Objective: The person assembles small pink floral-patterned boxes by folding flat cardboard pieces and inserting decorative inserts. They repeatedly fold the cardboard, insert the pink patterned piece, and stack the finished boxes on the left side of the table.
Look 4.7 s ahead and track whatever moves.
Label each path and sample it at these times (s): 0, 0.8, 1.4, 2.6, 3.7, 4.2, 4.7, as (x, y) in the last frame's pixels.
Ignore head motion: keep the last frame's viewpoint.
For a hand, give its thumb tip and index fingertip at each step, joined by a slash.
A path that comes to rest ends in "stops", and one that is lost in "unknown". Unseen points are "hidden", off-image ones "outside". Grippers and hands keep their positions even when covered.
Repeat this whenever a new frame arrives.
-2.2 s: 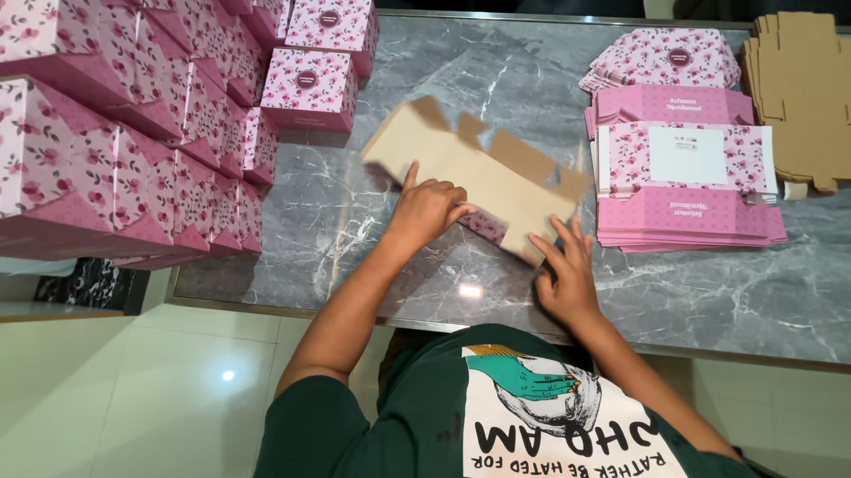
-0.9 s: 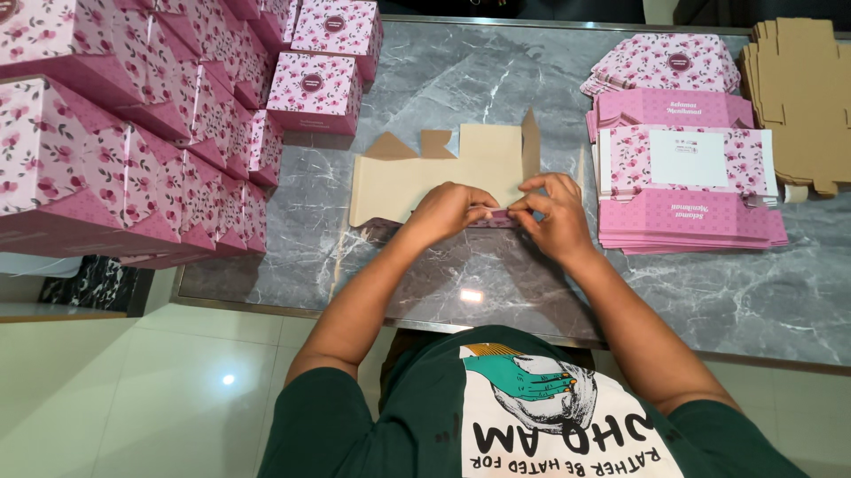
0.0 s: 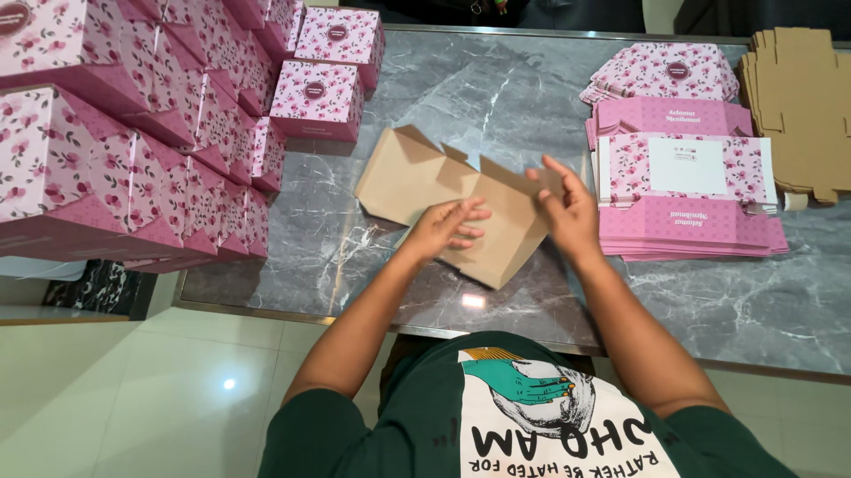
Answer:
pink floral cardboard box: (455, 206) (453, 189) (456, 148) (524, 145) (505, 165) (508, 132) (541, 172)
left hand: (465, 202)/(481, 199) (482, 202)/(498, 205) (519, 214)/(529, 209) (481, 198)/(483, 176) (495, 217)/(507, 178) (497, 218)/(504, 195) (444, 156)/(472, 135)
right hand: (543, 194)/(546, 161) (503, 246)/(502, 223) (501, 232)/(538, 179) (526, 187)/(536, 172) (518, 204)/(515, 200) (516, 203)/(509, 192) (527, 215)/(529, 207)

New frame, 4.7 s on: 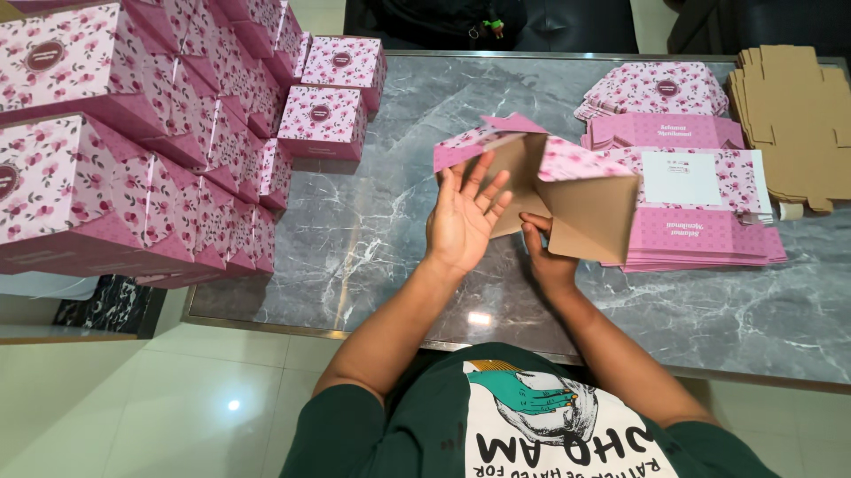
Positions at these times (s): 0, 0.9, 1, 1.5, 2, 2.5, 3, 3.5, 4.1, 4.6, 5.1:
pink floral cardboard box: (539, 183) (508, 167) (511, 166) (517, 169) (516, 172) (494, 202) (488, 224) (496, 226) (496, 228) (492, 210) (472, 211)
left hand: (444, 170)/(471, 150) (480, 191)/(491, 194) (481, 192)/(493, 192) (501, 201)/(514, 196) (510, 214)/(515, 200) (441, 225)/(412, 182) (458, 220)/(431, 190) (456, 222)/(444, 197) (455, 223)/(456, 212) (461, 245)/(432, 185) (447, 244)/(414, 178)
right hand: (526, 226)/(528, 217) (559, 206)/(536, 185) (567, 191)/(545, 183) (545, 192)/(552, 194) (530, 190)/(538, 188) (524, 242)/(511, 218) (583, 201)/(571, 181) (521, 223)/(541, 189) (522, 225)/(543, 190) (521, 228)/(548, 192) (505, 246)/(525, 222)

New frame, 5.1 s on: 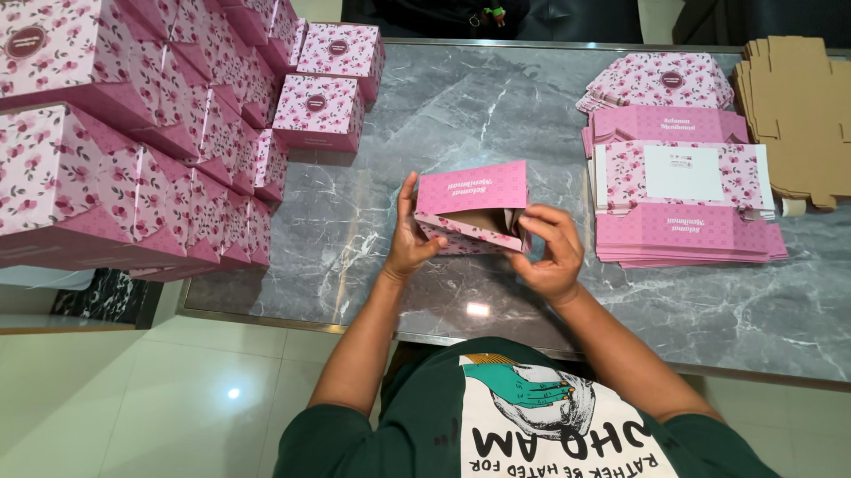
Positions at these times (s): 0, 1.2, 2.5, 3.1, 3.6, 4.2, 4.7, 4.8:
pink floral cardboard box: (472, 207) (479, 202) (475, 205) (429, 182) (369, 48) (343, 48) (331, 28) (331, 28)
left hand: (447, 240)/(413, 174) (446, 202)/(432, 166) (439, 200)/(429, 165) (379, 147)/(379, 136) (350, 100)/(332, 78) (349, 88)/(331, 72) (453, 118)/(442, 93) (480, 128)/(474, 103)
right hand: (506, 243)/(526, 218) (519, 212)/(517, 193) (509, 214)/(514, 181) (468, 212)/(477, 165) (402, 69)/(418, 68) (375, 68)/(391, 70) (465, 125)/(476, 103) (492, 140)/(502, 109)

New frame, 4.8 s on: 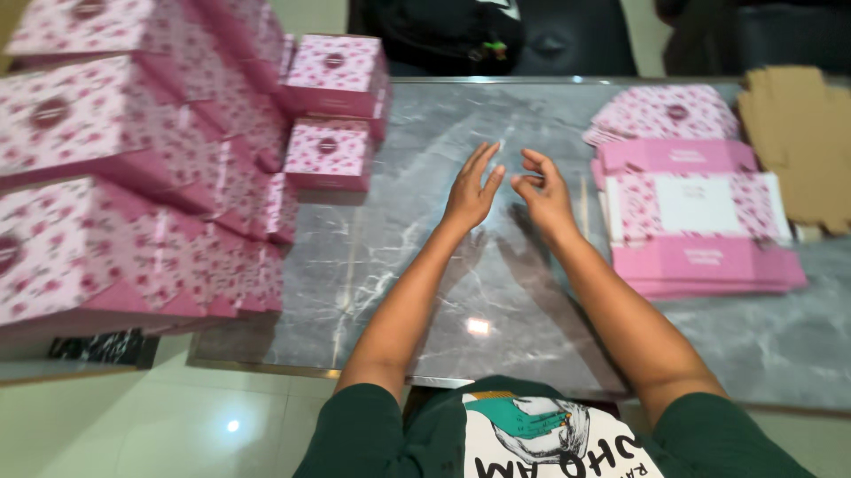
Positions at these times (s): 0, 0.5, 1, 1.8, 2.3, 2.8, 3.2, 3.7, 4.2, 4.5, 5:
pink floral cardboard box: (693, 198) (693, 198) (737, 217) (719, 154) (580, 197) (546, 213) (544, 211) (542, 211) (538, 207) (529, 239) (533, 238)
left hand: (501, 169)/(496, 143) (608, 224)/(607, 210) (613, 244)/(616, 230) (583, 244)/(590, 224) (530, 293)/(538, 244) (482, 281)/(482, 273) (481, 264)/(475, 251) (487, 264)/(478, 243) (482, 279)/(477, 273) (467, 301)/(464, 293) (449, 239)/(414, 205)
right hand: (513, 180)/(524, 150) (636, 294)/(640, 246) (651, 291)/(651, 267) (757, 207)/(761, 213) (660, 243)/(650, 228) (620, 285)/(607, 282) (528, 305)/(521, 275) (514, 312)/(523, 260) (570, 292)/(631, 238) (584, 311)/(584, 302) (596, 266)/(578, 254)

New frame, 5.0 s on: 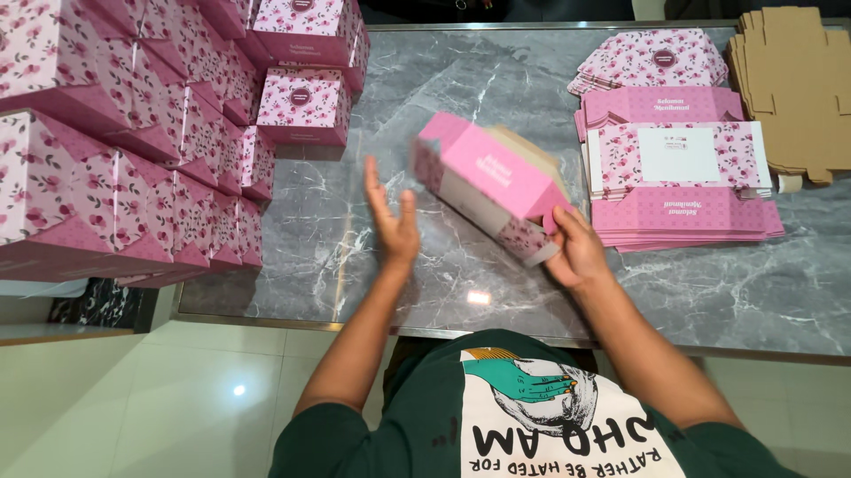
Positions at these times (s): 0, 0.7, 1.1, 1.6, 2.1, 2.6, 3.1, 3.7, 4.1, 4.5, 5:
pink floral cardboard box: (489, 183) (514, 174) (513, 175) (478, 179) (476, 203) (477, 207) (458, 226) (459, 225) (485, 231) (494, 229) (495, 228)
left hand: (406, 191)/(369, 160) (527, 169)/(509, 128) (517, 164)/(487, 123) (389, 182)/(394, 164) (395, 204)/(375, 163) (439, 222)/(456, 209) (450, 246)/(451, 182) (433, 219)/(427, 166) (441, 251)/(430, 199) (450, 264)/(433, 215) (436, 244)/(422, 222)
right hand: (560, 209)/(543, 200) (574, 205)/(558, 201) (561, 209)/(564, 184) (477, 302)/(479, 286) (548, 169)/(562, 129) (568, 163)/(569, 120) (483, 224)/(474, 177) (468, 238)/(457, 210) (551, 154)/(524, 129) (539, 143)/(522, 128) (588, 165)/(597, 141)

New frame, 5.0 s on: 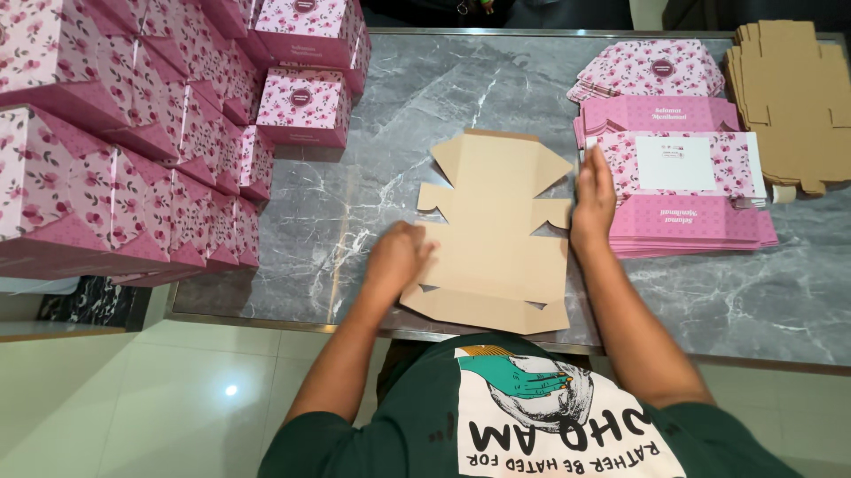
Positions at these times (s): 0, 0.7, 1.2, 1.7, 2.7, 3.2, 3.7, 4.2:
pink floral cardboard box: (493, 232) (489, 229) (484, 215) (475, 192) (461, 180) (482, 177) (476, 178) (487, 170)
left hand: (435, 247)/(421, 225) (420, 152)/(427, 124) (488, 165)/(473, 127) (454, 134)/(431, 102) (373, 209)/(378, 189) (435, 237)/(384, 192) (424, 224)/(397, 193) (450, 214)/(448, 185)
right hand: (585, 172)/(595, 148) (539, 157)/(537, 132) (531, 156)/(541, 127) (571, 198)/(572, 176) (513, 241)/(501, 197) (535, 232)/(534, 192) (497, 252)/(468, 232) (538, 230)/(581, 188)

